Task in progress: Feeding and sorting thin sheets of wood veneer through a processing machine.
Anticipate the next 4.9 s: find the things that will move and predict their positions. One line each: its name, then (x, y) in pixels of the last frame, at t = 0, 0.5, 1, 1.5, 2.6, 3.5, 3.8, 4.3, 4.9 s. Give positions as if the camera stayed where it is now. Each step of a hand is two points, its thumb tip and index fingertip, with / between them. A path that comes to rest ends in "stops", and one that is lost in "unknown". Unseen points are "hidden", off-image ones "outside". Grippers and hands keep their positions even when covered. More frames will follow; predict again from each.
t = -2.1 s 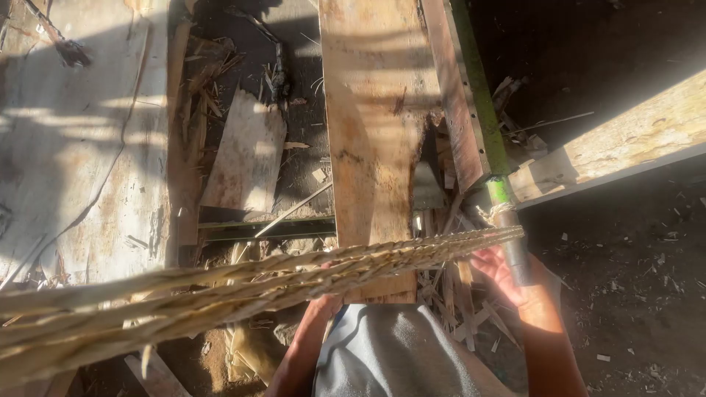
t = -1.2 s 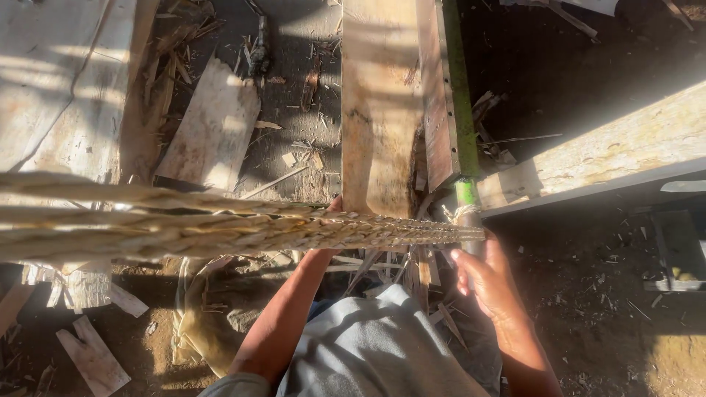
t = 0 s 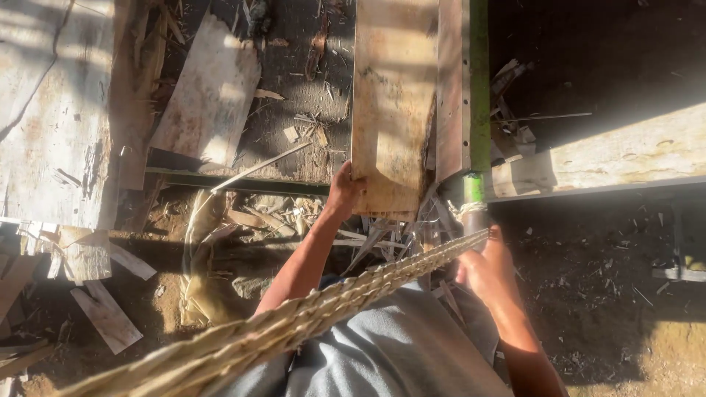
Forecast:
long wide veneer sheet: (395, 83) (393, 76) (390, 79) (376, 73) (371, 84) (225, 99) (220, 131) (252, 128) outside
green cutter blade lever with metal handle: (463, 83) (457, 76) (449, 80) (473, 64) (373, 37) stops
left hand: (368, 181)/(367, 162) (371, 170)/(367, 157) (367, 172)/(365, 159) (340, 209)/(339, 201) (326, 190)/(330, 180) (267, 250)/(259, 222) (260, 202)/(261, 190) (283, 151)/(275, 121) outside
right hand: (454, 242)/(459, 235) (462, 247)/(467, 226) (436, 243)/(448, 229) (450, 241)/(461, 229) (404, 256)/(396, 242) (330, 275)/(327, 262) (349, 307)/(346, 281) unknown

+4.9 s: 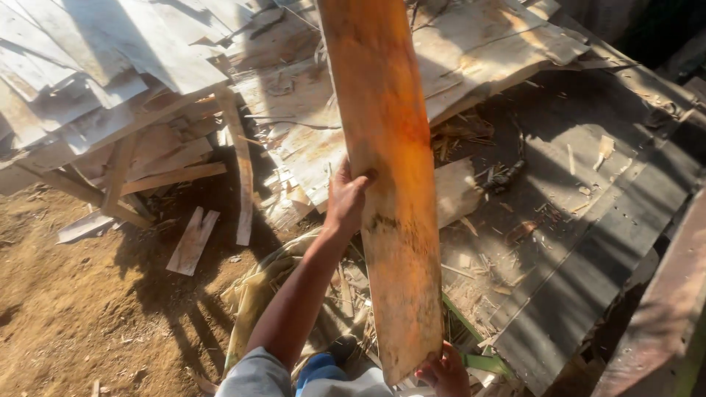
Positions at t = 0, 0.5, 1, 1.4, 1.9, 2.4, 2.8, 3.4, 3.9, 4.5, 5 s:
long wide veneer sheet: (388, 149) (169, 28) hidden hidden hidden hidden hidden hidden hidden hidden hidden
green cutter blade lever with metal handle: (673, 298) (673, 298) (673, 298) (673, 298) (673, 298) (673, 298) (673, 298) (673, 298) outside outside (688, 323)
narrow tapered veneer strip: hidden hidden hidden hidden hidden hidden hidden outside outside (576, 286) (588, 289)
left hand: (370, 171)/(365, 143) (324, 247)/(339, 249) (474, 296)/(470, 298) (485, 327)/(480, 321) (508, 315)/(507, 306) (549, 323)/(553, 308) (546, 321)/(549, 303) (534, 308)/(534, 288) (669, 308)/(664, 301) (507, 314)/(515, 302) (520, 323)/(526, 304)
right hand: (430, 353)/(432, 340) (355, 268)/(353, 248) outside/(436, 388) outside (511, 384)/(515, 380) (522, 356)/(520, 348) (547, 340)/(549, 337) (658, 385)/(652, 378) (673, 345)/(672, 333) outside outside

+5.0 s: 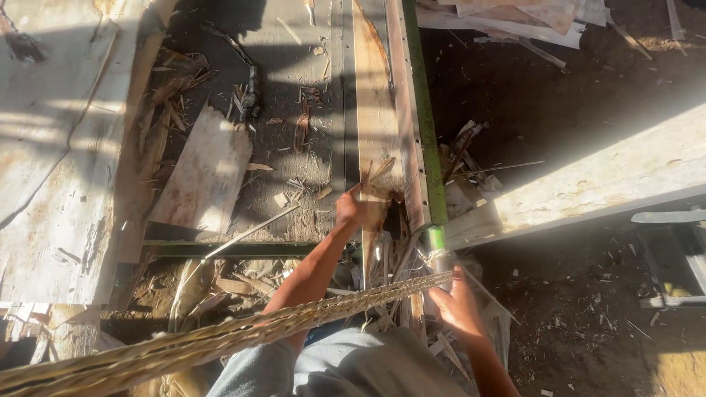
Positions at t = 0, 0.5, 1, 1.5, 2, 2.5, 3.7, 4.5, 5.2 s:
green cutter blade lever with metal handle: (416, 116) (427, 126) (412, 131) (419, 139) (441, 143) (441, 143) (441, 121) (424, 130) (422, 138)
narrow tapered veneer strip: (378, 127) (380, 141) (378, 141) (364, 148) (309, 151) (324, 157) (276, 174) (305, 143) (308, 169)
left hand: (366, 202)/(357, 183) (367, 199)/(361, 180) (363, 196)/(358, 182) (358, 183)/(356, 179) (309, 172)/(311, 170) (320, 160)/(321, 164) (328, 179)/(325, 176) (305, 198)/(305, 190) (280, 158)/(291, 152)
right hand: (433, 287)/(439, 268) (448, 286)/(456, 263) (422, 294)/(431, 270) (443, 292)/(436, 275) (450, 285)/(445, 273) (465, 290)/(463, 280) (474, 274)/(482, 256) (443, 288)/(457, 267) (439, 280)/(445, 266)

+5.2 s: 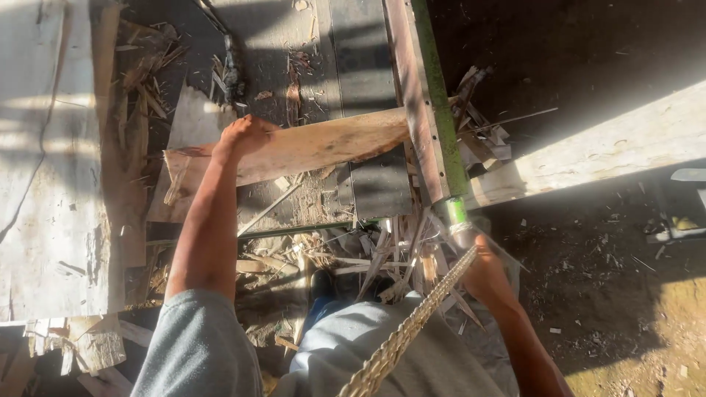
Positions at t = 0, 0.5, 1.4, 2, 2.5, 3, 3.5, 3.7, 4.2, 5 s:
green cutter blade lever with metal handle: (425, 99) (437, 81) (437, 83) (445, 34) stops
narrow tapered veneer strip: (303, 147) (307, 146) (310, 186) (307, 243) (155, 314) outside hidden hidden hidden hidden
left hand: (272, 137)/(283, 129) (279, 135)/(287, 127) (299, 211)/(302, 199) (306, 274)/(301, 263) (192, 335)/(183, 323) outside (98, 329)/(65, 339) (104, 322)/(69, 328) (142, 324)/(104, 317) (223, 230)/(200, 207)
right hand: (456, 252)/(461, 236) (490, 251)/(502, 238) (471, 254)/(476, 253) (381, 321)/(375, 306) (408, 276)/(409, 279) unknown

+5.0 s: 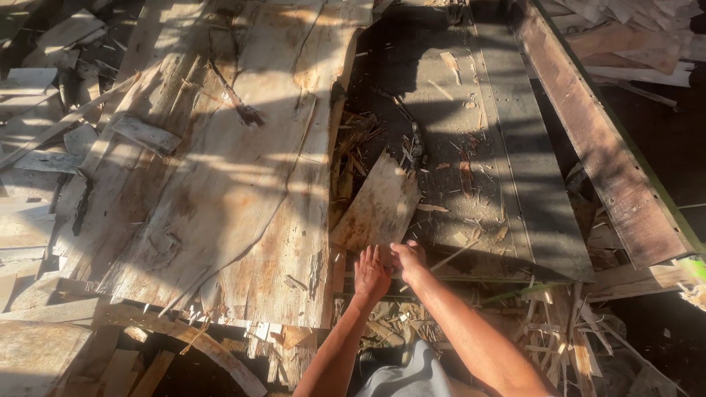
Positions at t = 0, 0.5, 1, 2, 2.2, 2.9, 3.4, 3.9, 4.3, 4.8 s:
green cutter blade lever with metal handle: (596, 138) (596, 138) (596, 138) (625, 175) (602, 179) (593, 201) (579, 198) (593, 196) (601, 195) (617, 200)
short veneer piece with jagged end: (378, 206) (377, 207) (437, 216) (562, 228) (551, 214) (549, 213) (512, 205) (552, 203) (520, 221) (538, 220)
left hand: (391, 268)/(377, 244) (395, 265)/(377, 241) (417, 250)/(416, 241) (541, 264)/(534, 259) (532, 249)/(522, 243) (531, 245)/(521, 238) (500, 241)/(490, 234) (574, 250)/(540, 231) (510, 257)/(479, 244) (523, 246)/(503, 233)
right hand: (394, 243)/(403, 239) (390, 238)/(397, 236) (445, 251)/(449, 240) outside (694, 352)/(681, 325) (658, 357)/(660, 335) (646, 350)/(652, 333) (659, 345)/(663, 331) (680, 346)/(677, 333) (705, 348)/(698, 327)

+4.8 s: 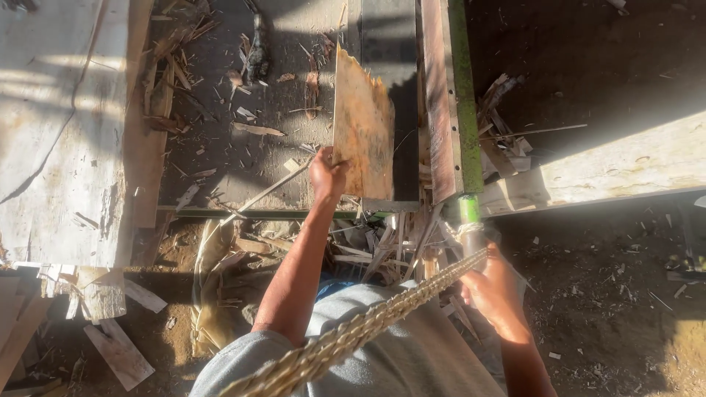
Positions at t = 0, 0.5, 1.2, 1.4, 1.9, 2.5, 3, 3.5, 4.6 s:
green cutter blade lever with metal handle: (451, 99) (438, 97) (439, 95) (441, 93) (443, 95) (442, 100) (451, 90) (431, 84) (445, 82)
short veneer piece with jagged end: (363, 130) (388, 116) (397, 102) (384, 112) (364, 130) (368, 121) (370, 126) (355, 126) (324, 119)
left hand: (349, 161)/(334, 146) (368, 148)/(359, 134) (380, 135)/(370, 122) (361, 144)/(354, 126) (333, 110)/(338, 100) (339, 131)/(309, 126) (326, 132)/(316, 129) (320, 143)/(307, 143) (268, 150)/(269, 141)
right hand: (455, 265)/(467, 242) (452, 263)/(457, 248) (433, 256)/(444, 240) (449, 266)/(458, 247) (450, 267)/(466, 238) (452, 266)/(470, 252) (467, 262)/(478, 241) (445, 253)/(448, 240) (449, 260)/(458, 244)

